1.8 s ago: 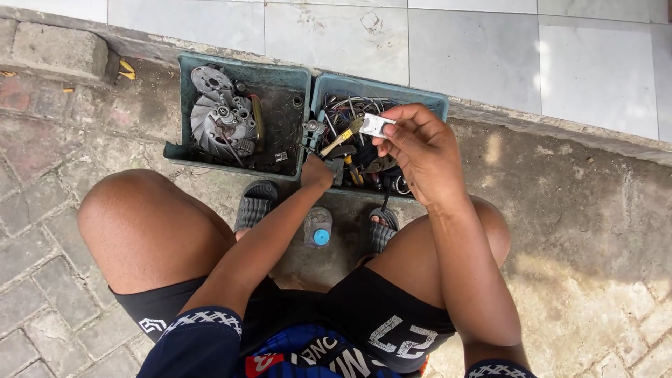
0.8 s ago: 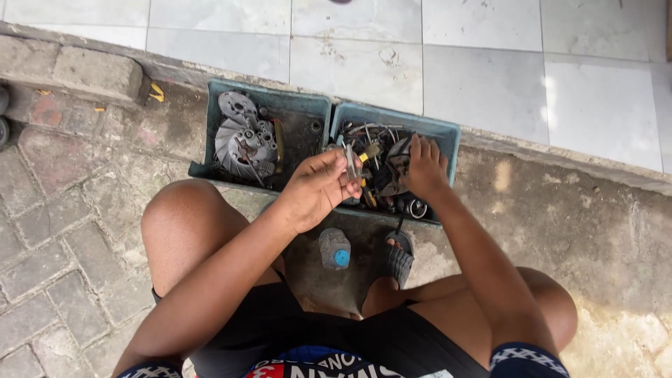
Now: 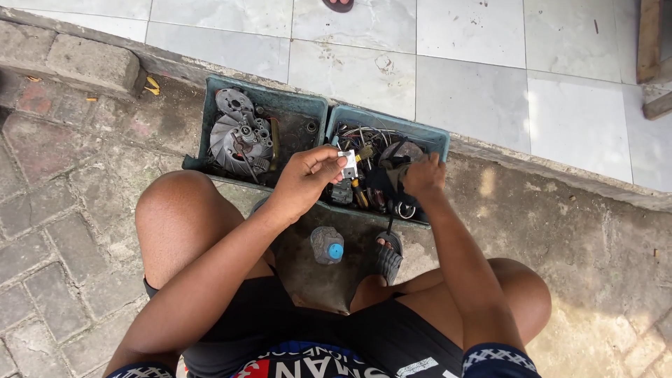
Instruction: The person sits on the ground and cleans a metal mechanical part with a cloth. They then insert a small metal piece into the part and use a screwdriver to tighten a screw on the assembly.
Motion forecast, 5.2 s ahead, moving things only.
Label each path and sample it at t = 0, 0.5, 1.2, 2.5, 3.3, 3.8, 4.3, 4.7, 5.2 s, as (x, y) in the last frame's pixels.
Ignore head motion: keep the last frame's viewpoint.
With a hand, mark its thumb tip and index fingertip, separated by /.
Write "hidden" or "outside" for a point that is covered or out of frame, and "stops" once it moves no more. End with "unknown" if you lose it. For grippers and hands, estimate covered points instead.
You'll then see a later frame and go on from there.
small flat metal slide: (348, 164) (380, 170) hidden hidden (371, 140) (378, 169) (377, 181) (379, 187) (446, 141)
brown and black cloth rag: (395, 170) (413, 172) (381, 154) (390, 156) (384, 172) (387, 178) (396, 190) (386, 208) (421, 182)
left hand: (339, 161)/(349, 164) (372, 165)/(379, 166) (358, 167)/(360, 130) (394, 185)/(391, 162) (362, 152)/(368, 143) (382, 175)/(383, 172) (363, 169)/(375, 169) (366, 177)/(367, 174) (371, 154)/(368, 173)
right hand: (406, 176)/(417, 184) (469, 191)/(466, 195) (418, 169)/(408, 180) (403, 167)/(398, 168) (380, 157)/(377, 147) (398, 143)/(391, 174) (440, 129)/(410, 137) (377, 195)/(377, 177) (421, 141)/(447, 151)

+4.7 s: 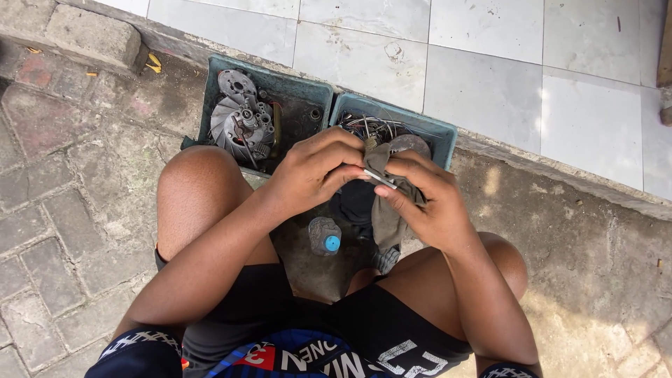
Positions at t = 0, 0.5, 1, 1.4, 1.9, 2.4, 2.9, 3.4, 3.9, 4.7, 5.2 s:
small flat metal slide: (379, 178) (469, 136) (494, 118) (493, 124) (525, 124) (476, 122) (456, 87) (447, 118) (346, 134) (309, 134) (308, 143)
brown and black cloth rag: (382, 202) (420, 178) (407, 163) (434, 179) (399, 183) (399, 183) (399, 183) (399, 183) (399, 183) (399, 183) (393, 185)
grey metal carburetor body: hidden (353, 184) (353, 185) (353, 186) (394, 123) (355, 155) (330, 138) (298, 178) (261, 136) (224, 118) (264, 137)
left hand: (365, 168)/(366, 164) (373, 144)/(369, 163) (355, 188)/(337, 170) (360, 175)/(333, 162) (387, 121)/(389, 108) (365, 190)/(350, 135) (298, 130)/(336, 106) (261, 182)/(318, 149) (227, 95)/(281, 99) (181, 84)/(233, 83) (226, 94)/(277, 100)
right hand: (376, 187)/(377, 169) (428, 133)/(454, 145) (441, 125)/(437, 138) (451, 136)/(449, 151) (444, 112)/(435, 113) (462, 121)/(455, 123) (498, 100)/(482, 110) (494, 116)/(468, 126) (359, 144)/(363, 152) (331, 148)/(339, 153) (385, 162)/(398, 162)

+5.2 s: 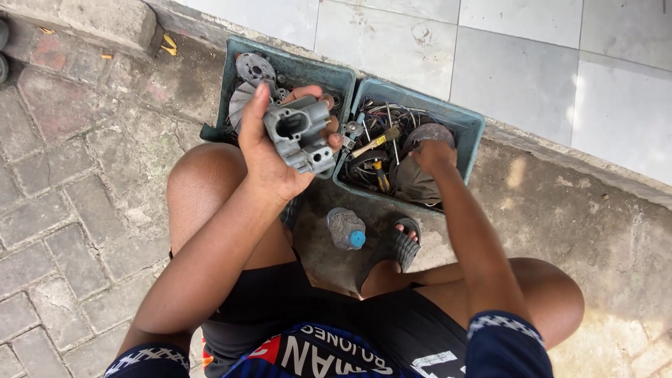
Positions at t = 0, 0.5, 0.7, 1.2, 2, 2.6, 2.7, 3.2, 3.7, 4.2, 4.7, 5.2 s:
brown and black cloth rag: (419, 178) (479, 135) (461, 178) (432, 199) (403, 202) (415, 221) (415, 216) (443, 230) (434, 215) (415, 210) (395, 184) (383, 213)
grey metal carburetor body: (301, 134) (342, 162) (353, 166) (363, 178) (354, 164) (357, 156) (349, 151) (328, 148) (348, 168) (364, 170) (367, 166) (364, 178)
left hand: (263, 88)/(317, 95) (318, 105)/(368, 118) (334, 110)/(381, 128) (355, 122)/(391, 135) (339, 132)/(371, 119) (310, 106)/(350, 98) (307, 95)/(347, 89) (305, 94)/(361, 98) (331, 155)/(368, 126) (314, 127)/(369, 85) (333, 127)/(363, 99) (357, 215)/(379, 122)
right hand: (408, 153)/(421, 153) (562, 103)/(537, 131) (569, 138)/(514, 136) (385, 213)/(392, 181) (401, 180)/(379, 194) (394, 188)/(375, 188) (415, 187)/(385, 193) (428, 193)/(459, 146) (413, 200)/(429, 187) (398, 164)/(408, 165) (385, 162)/(393, 155) (403, 182)/(396, 166)

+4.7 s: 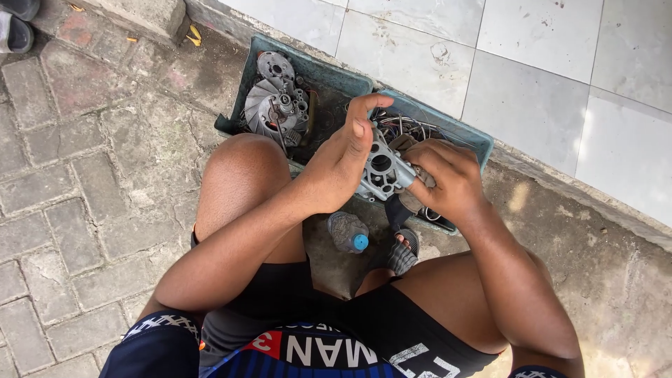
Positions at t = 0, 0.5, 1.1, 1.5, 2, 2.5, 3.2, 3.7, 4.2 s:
brown and black cloth rag: (413, 184) (403, 209) (460, 202) (468, 166) (489, 170) (544, 128) (411, 210) (412, 238) (430, 194)
grey metal carburetor body: (382, 168) (378, 179) (375, 184) (362, 133) (363, 133) (372, 139) (374, 131) (380, 159) (394, 142)
left hand: (357, 126)/(384, 104) (373, 211)/(401, 126) (368, 221)/(394, 149) (336, 107)/(399, 128) (341, 110)/(400, 128) (354, 112)/(399, 128) (376, 119)/(387, 127) (379, 195)/(390, 115) (401, 151)/(403, 123)
right hand: (397, 168)/(405, 163) (414, 188)/(407, 173) (451, 165)/(456, 162) (507, 152)/(489, 146) (560, 124)/(565, 163) outside/(632, 104) (399, 202)/(436, 166) (414, 217)/(405, 197) (433, 201)/(428, 198)

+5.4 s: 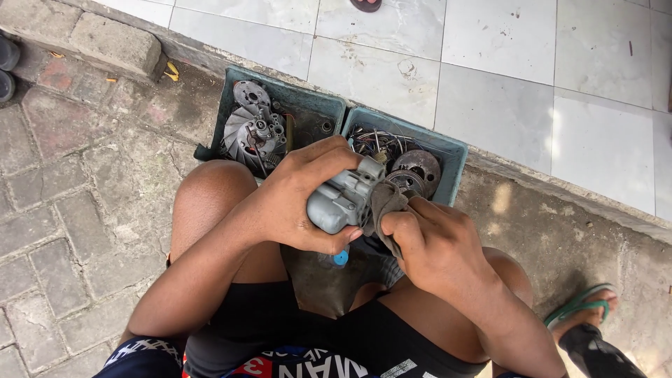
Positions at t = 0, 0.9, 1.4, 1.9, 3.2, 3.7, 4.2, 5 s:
small flat metal slide: hidden (324, 168) (329, 166) (346, 146) (380, 214) (374, 229) (381, 228) (346, 229)
brown and black cloth rag: (386, 210) (417, 199) (410, 183) stops
grey metal carburetor body: (346, 196) (269, 143) (255, 140) (262, 136) (348, 180) (347, 182) (347, 179) (353, 182)
left hand: (362, 230)/(364, 176) (241, 138)/(299, 121) (216, 122)/(286, 119) (232, 114)/(296, 116) (327, 152)/(354, 190) (331, 153)/(347, 186) (329, 147)/(370, 176) (337, 157)/(355, 179)
right hand: (403, 220)/(395, 228) (440, 180)/(471, 160) (342, 159)/(350, 178) (369, 142)/(375, 149) (372, 222)/(399, 220) (367, 226)/(398, 232) (379, 228)/(404, 226) (369, 218)/(382, 216)

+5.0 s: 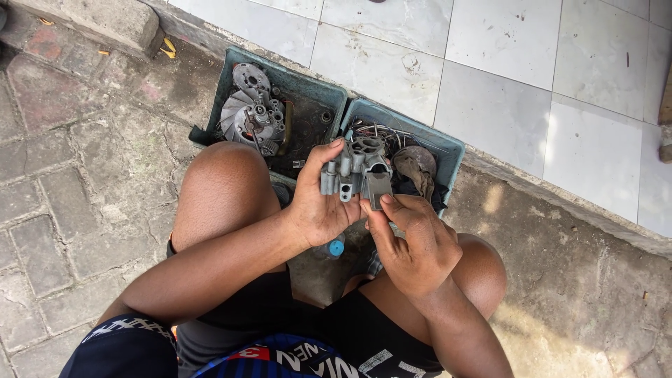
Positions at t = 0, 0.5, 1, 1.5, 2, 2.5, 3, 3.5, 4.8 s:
small flat metal slide: (379, 189) (384, 186) (402, 184) (378, 184) (380, 189) (378, 186) hidden hidden hidden
grey metal carburetor body: (354, 168) (350, 168) (349, 167) (352, 166) (355, 170) (354, 170) (344, 169) (338, 171) (320, 227)
left hand: (339, 141)/(356, 165) (338, 133)/(372, 159) (334, 131)/(368, 160) (337, 136)/(360, 169) (344, 142)/(367, 170) (340, 142)/(363, 173) (324, 165)/(364, 139) (323, 181)/(359, 144) (317, 264)/(335, 190)
right hand: (370, 205)/(383, 202) (378, 202)/(394, 203) (429, 187)/(417, 171) (363, 201)/(375, 188) (378, 196)/(385, 183) (377, 196)/(410, 135) (389, 225)/(377, 209) (352, 226)/(360, 188) (388, 257)/(374, 232)

